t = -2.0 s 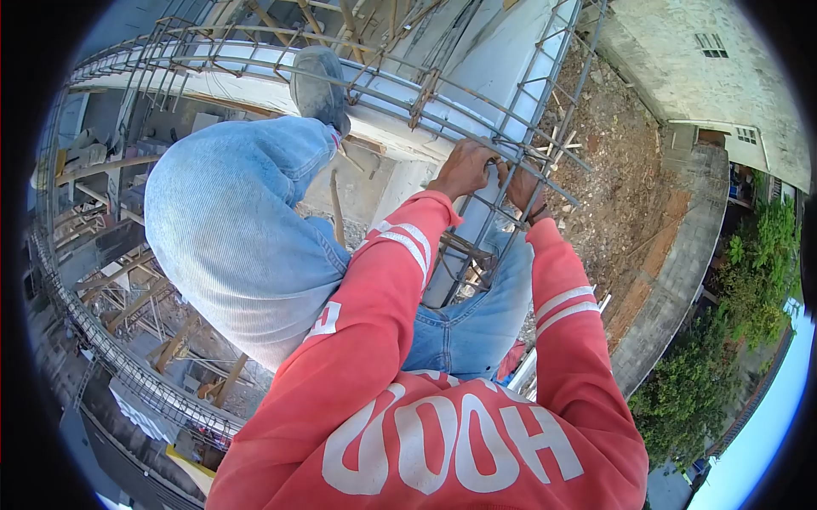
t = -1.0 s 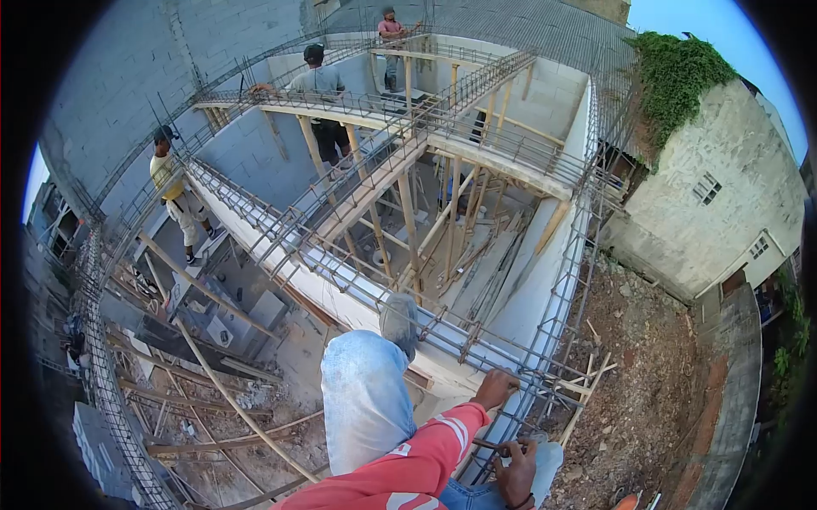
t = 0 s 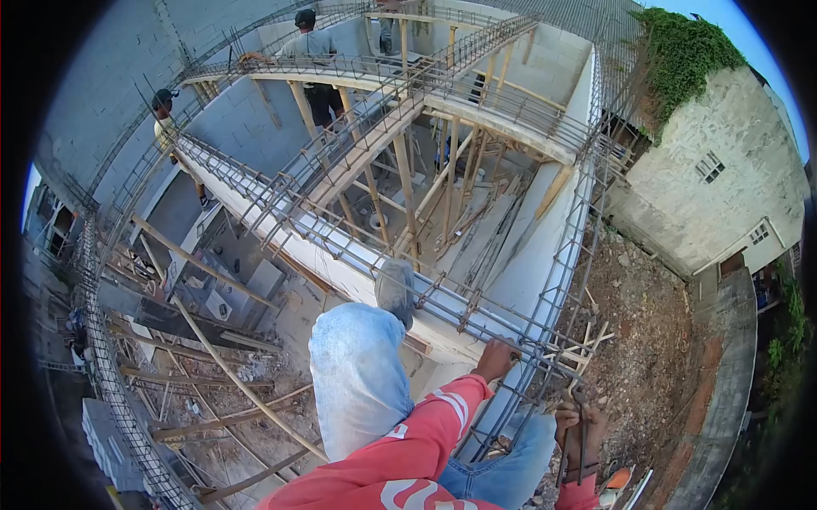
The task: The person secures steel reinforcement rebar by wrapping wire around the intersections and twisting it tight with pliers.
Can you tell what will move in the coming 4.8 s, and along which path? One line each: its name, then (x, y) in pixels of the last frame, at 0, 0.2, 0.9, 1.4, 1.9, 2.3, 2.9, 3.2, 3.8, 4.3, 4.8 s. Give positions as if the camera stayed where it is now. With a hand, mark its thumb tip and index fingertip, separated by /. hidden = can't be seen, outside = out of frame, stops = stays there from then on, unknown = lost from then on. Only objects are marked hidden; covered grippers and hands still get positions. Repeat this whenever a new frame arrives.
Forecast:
long-handled steel pincer pliers: (574, 427) (555, 463) (558, 396) (549, 383) (547, 380) (552, 389) (552, 381) (547, 385) (547, 387) (551, 405) (550, 407)
right hand: (592, 397)/(572, 384) (547, 452)/(531, 438) (563, 404)/(562, 394) (549, 395)/(552, 379) (551, 393)/(549, 376) (546, 398)/(545, 388) (563, 402)/(562, 378) (558, 400)/(560, 384) (553, 404)/(555, 391) (541, 417)/(550, 396) (548, 414)/(547, 409)

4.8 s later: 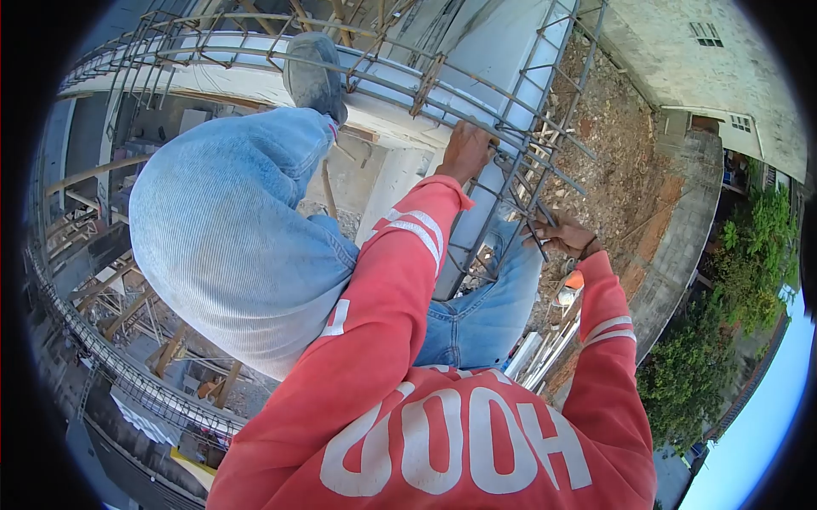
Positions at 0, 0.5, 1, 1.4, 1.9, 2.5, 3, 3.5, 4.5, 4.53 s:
long-handled steel pincer pliers: (535, 215) (533, 207) (552, 229) (569, 249) (558, 232) (538, 205) (554, 230) (535, 193) (526, 189) (525, 190)
thin steel tie wire: (495, 149) (491, 152) (492, 154) (510, 168) (511, 167) (503, 164) (484, 151) stops
left hand: (491, 152)/(489, 137) (487, 155)/(486, 149) (493, 162)/(486, 161) (522, 170)/(514, 170) (513, 149)/(516, 153) (504, 166)/(504, 159) (479, 130)/(475, 132) (470, 166)/(475, 167) (478, 160)/(487, 164) (477, 155)/(487, 159)
right hand: (539, 230)/(536, 222) (547, 234)/(539, 229) (572, 256)/(563, 255) (576, 290)/(572, 275) (568, 276)/(562, 260) (545, 244)/(532, 233) (563, 272)/(554, 255) (552, 229)/(535, 227) (540, 228)/(541, 216) (538, 228)/(539, 216)

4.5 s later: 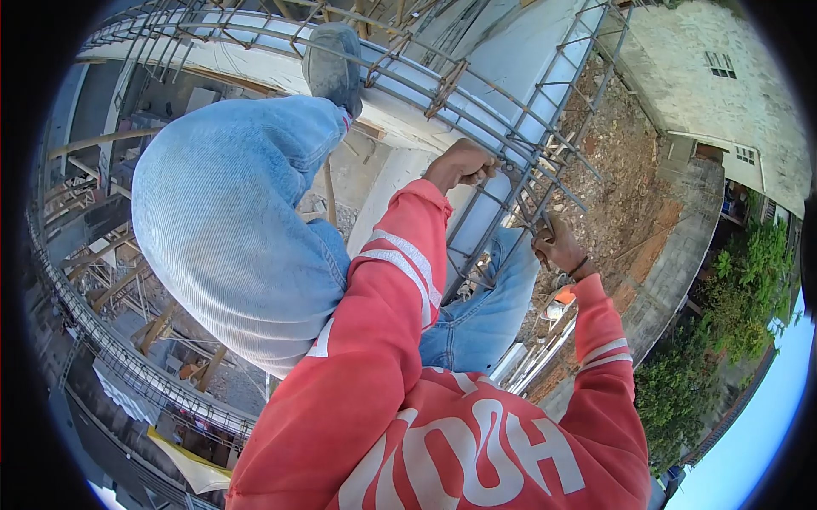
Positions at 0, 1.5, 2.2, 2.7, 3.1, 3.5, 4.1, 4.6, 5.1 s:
long-handled steel pincer pliers: (530, 203) (536, 204) (548, 245) (552, 256) (555, 244) (540, 226) (532, 204) (532, 202) (528, 197)
thin steel tie wire: (495, 166) (499, 154) (509, 145) (522, 188) (514, 181) (501, 164) (466, 153) (460, 165) (458, 159)
left hand: (487, 163)/(496, 168) (493, 160)/(501, 151) (512, 151)/(506, 140) (523, 205)/(515, 197) (526, 201)/(507, 199) (508, 175)/(496, 176) (477, 158)/(473, 192) (469, 158)/(470, 169) (454, 159)/(461, 157)
right hand: (539, 241)/(541, 229) (547, 243)/(560, 217) (551, 276)/(561, 255) (551, 297)/(560, 274) (552, 285)/(558, 261) (547, 262)/(549, 242) (540, 243)/(544, 220) stops

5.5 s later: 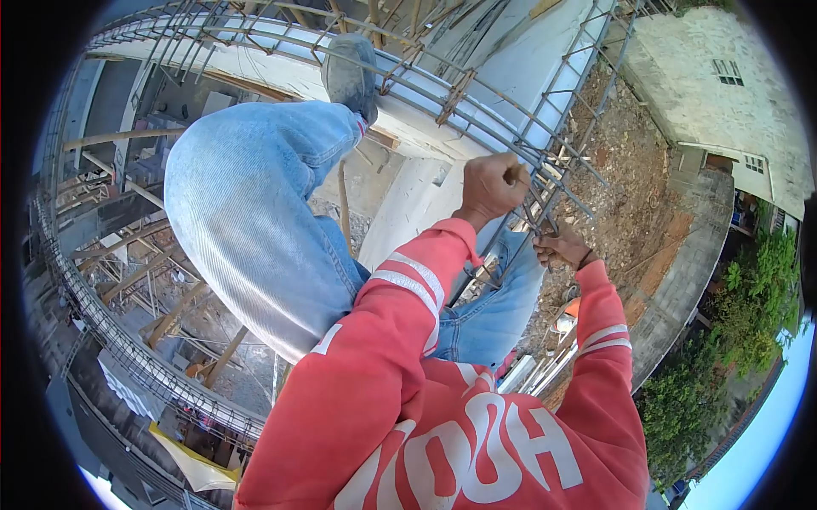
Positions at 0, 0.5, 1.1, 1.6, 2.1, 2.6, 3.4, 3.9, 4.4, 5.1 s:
long-handled steel pincer pliers: (536, 219) (552, 207) (555, 222) (548, 230) (541, 232) (546, 222) stops
thin steel tie wire: (523, 181) (640, 122) hidden hidden hidden hidden hidden hidden hidden hidden
left hand: (523, 168)/(512, 177) (614, 119)/(641, 66) (701, 89)/(696, 68) (630, 18)/(620, 5) (686, 38)/(680, 16) (696, 56)/(680, 34) (702, 72)/(698, 50) (702, 54)/(698, 30) (677, 60)/(675, 40) (679, 56)/(679, 35)
right hand: (535, 243)/(539, 235) (541, 246)/(550, 228) (551, 232)/(571, 221) (552, 227)/(538, 242) (545, 242)/(539, 241) (543, 235)/(553, 231) (555, 233)/(566, 214) (550, 230)/(553, 224) (539, 236)/(547, 229) (546, 218)/(553, 220)

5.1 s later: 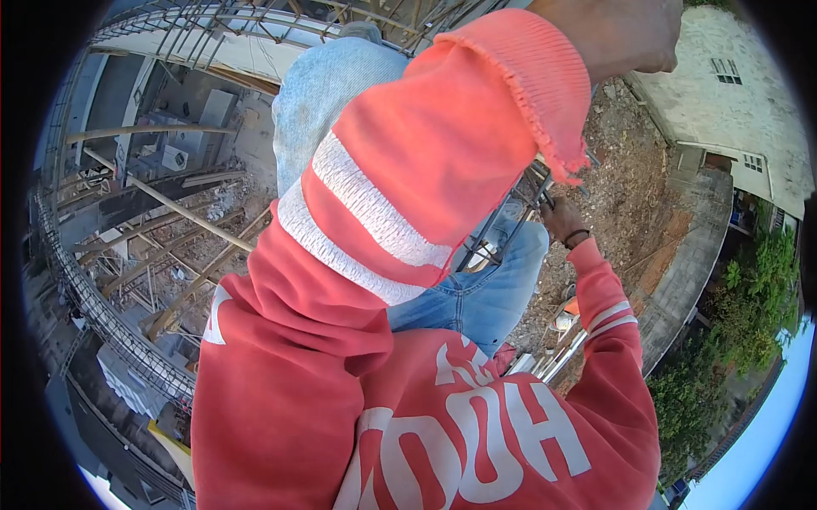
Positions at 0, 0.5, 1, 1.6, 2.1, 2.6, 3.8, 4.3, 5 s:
long-handled steel pincer pliers: (545, 199) (544, 223) (560, 300) (622, 271) (648, 234) (592, 233) (496, 206) (476, 218) (476, 218)
thin steel tie wire: hidden hidden (651, 217) (658, 235) (664, 250) (616, 149) (626, 103) (622, 134) (626, 218)
left hand: (650, 25)/(650, 8) (644, 26)/(641, 7) (666, 257)/(673, 240) (632, 241)/(668, 208) (668, 253)/(652, 225) (620, 132)/(597, 125) (640, 81)/(614, 86) (635, 117)/(613, 120) (622, 214)/(601, 206)
right hand: (545, 200)/(551, 202) (543, 240)/(544, 251) (566, 340)/(550, 352) (612, 324)/(582, 350) (636, 276)/(607, 289) (582, 277)/(579, 236) (509, 212)/(504, 207) (546, 222)/(554, 211) (667, 225)/(650, 207)

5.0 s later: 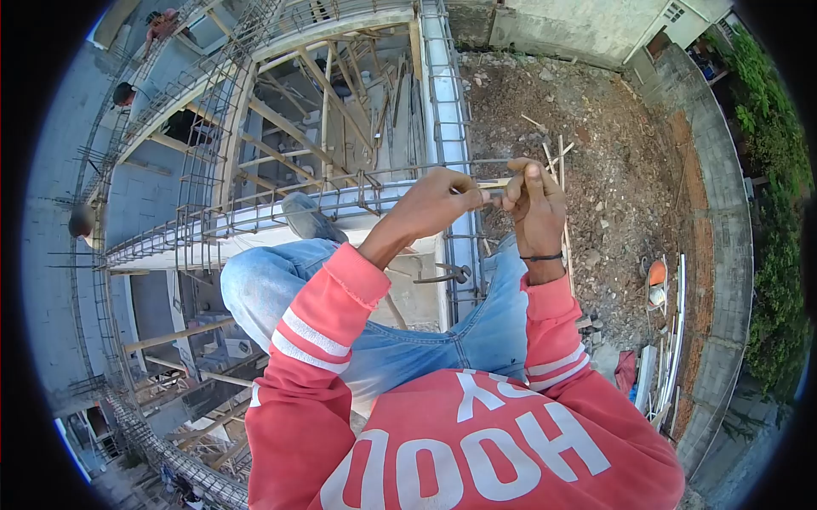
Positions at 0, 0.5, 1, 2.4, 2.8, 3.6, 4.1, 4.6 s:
thin steel tie wire: (497, 194) (478, 183) (427, 154) (453, 168) (470, 177) (462, 186) (466, 181) (469, 185)
left hand: (486, 195)/(479, 202) (471, 153)/(483, 166) (376, 102)/(395, 103) (439, 134)/(463, 136) (453, 146)/(462, 169) (453, 156)/(455, 169) (462, 159)/(458, 174) (462, 164)/(461, 169)
right hand: (535, 163)/(510, 166) (478, 207)/(462, 217) (481, 221)/(464, 220) (469, 178)/(450, 191) (495, 187)/(478, 206) (475, 208)/(456, 225) (474, 198)/(468, 188) (475, 201)/(471, 194)

